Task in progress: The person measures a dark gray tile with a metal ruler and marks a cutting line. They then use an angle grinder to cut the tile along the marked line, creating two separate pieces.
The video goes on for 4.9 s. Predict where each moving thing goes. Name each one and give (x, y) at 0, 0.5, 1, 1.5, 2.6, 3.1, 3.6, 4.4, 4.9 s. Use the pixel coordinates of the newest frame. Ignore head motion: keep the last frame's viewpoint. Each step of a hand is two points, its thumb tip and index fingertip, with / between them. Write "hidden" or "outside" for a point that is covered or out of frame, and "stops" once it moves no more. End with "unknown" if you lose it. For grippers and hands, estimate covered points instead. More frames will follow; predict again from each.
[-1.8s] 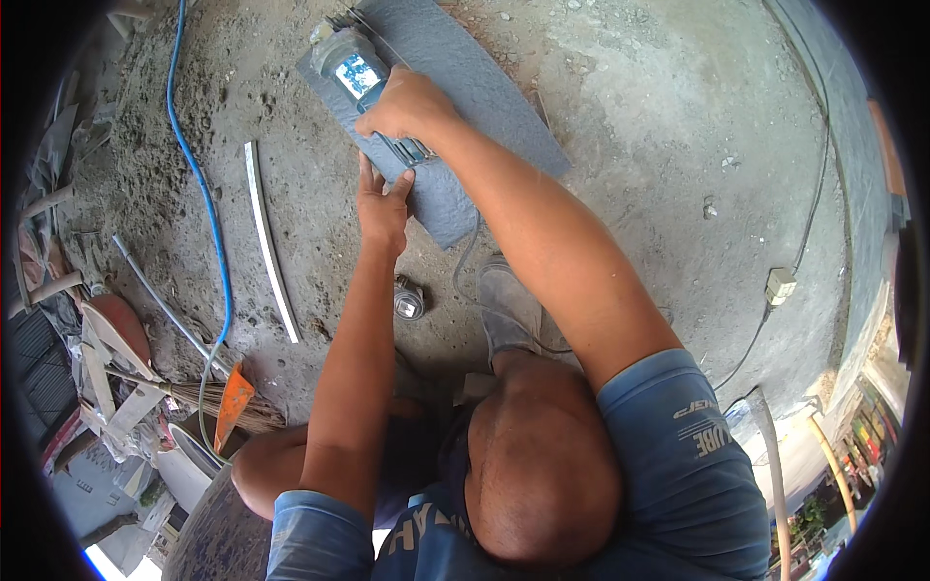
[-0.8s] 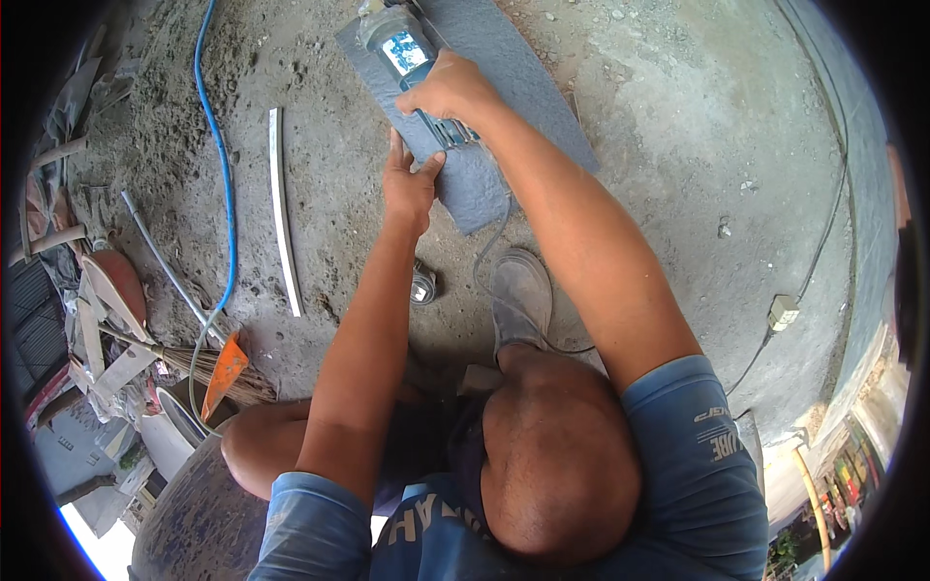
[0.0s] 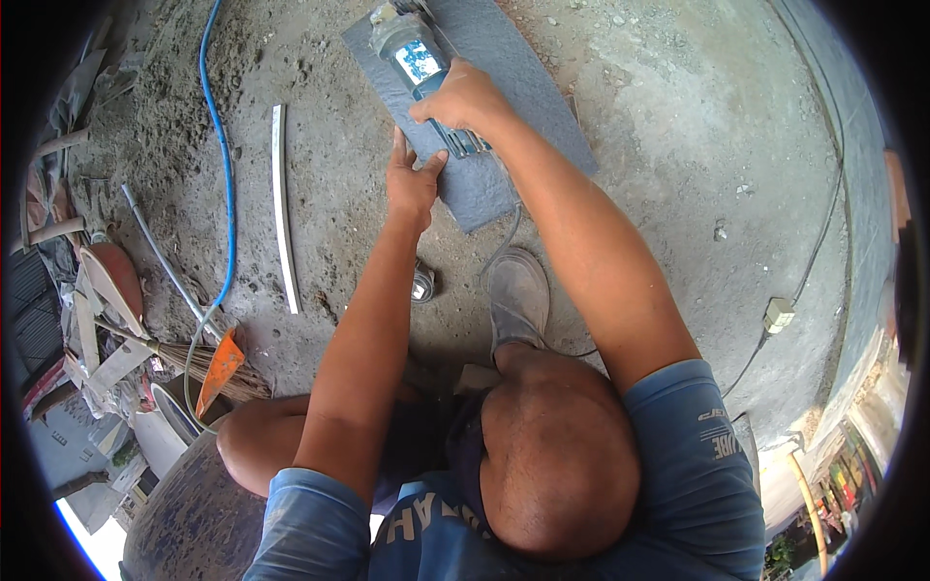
blue angle grinder: (426, 74) (429, 74) (435, 78) (441, 80) (443, 88) (445, 90) (447, 92) (450, 95) hidden
right hand: (419, 117)/(456, 78) (425, 118)/(461, 77) (429, 120)/(462, 82) (434, 124)/(468, 87) (436, 132)/(473, 92) unknown

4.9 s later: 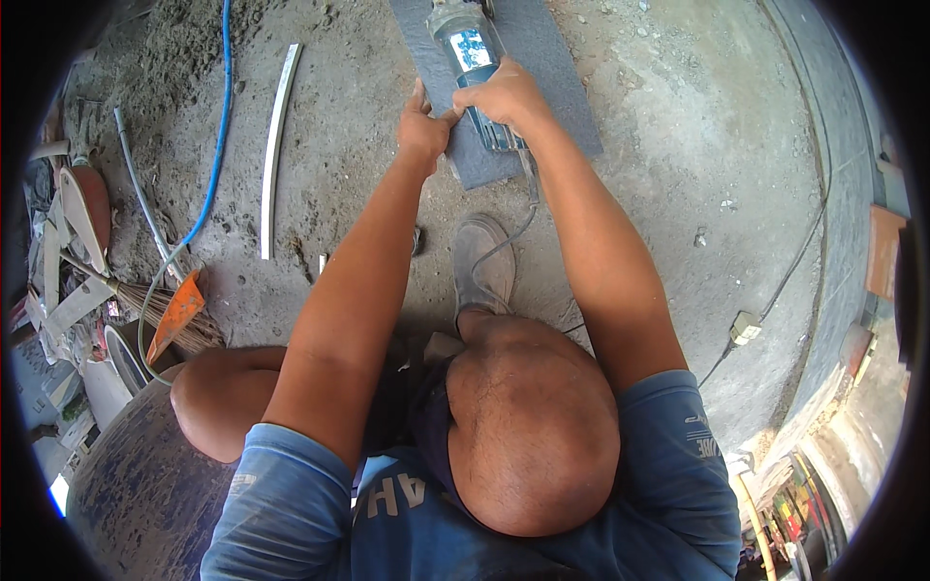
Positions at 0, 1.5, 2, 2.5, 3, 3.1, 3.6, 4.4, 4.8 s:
blue angle grinder: hidden (478, 76) (481, 78) (480, 84) (481, 85) (483, 86) (483, 90) (487, 95) (489, 99)
left hand: (457, 113)/(415, 81) (455, 113)/(416, 82) (492, 189)/(461, 113) (478, 196)/(462, 119) unknown

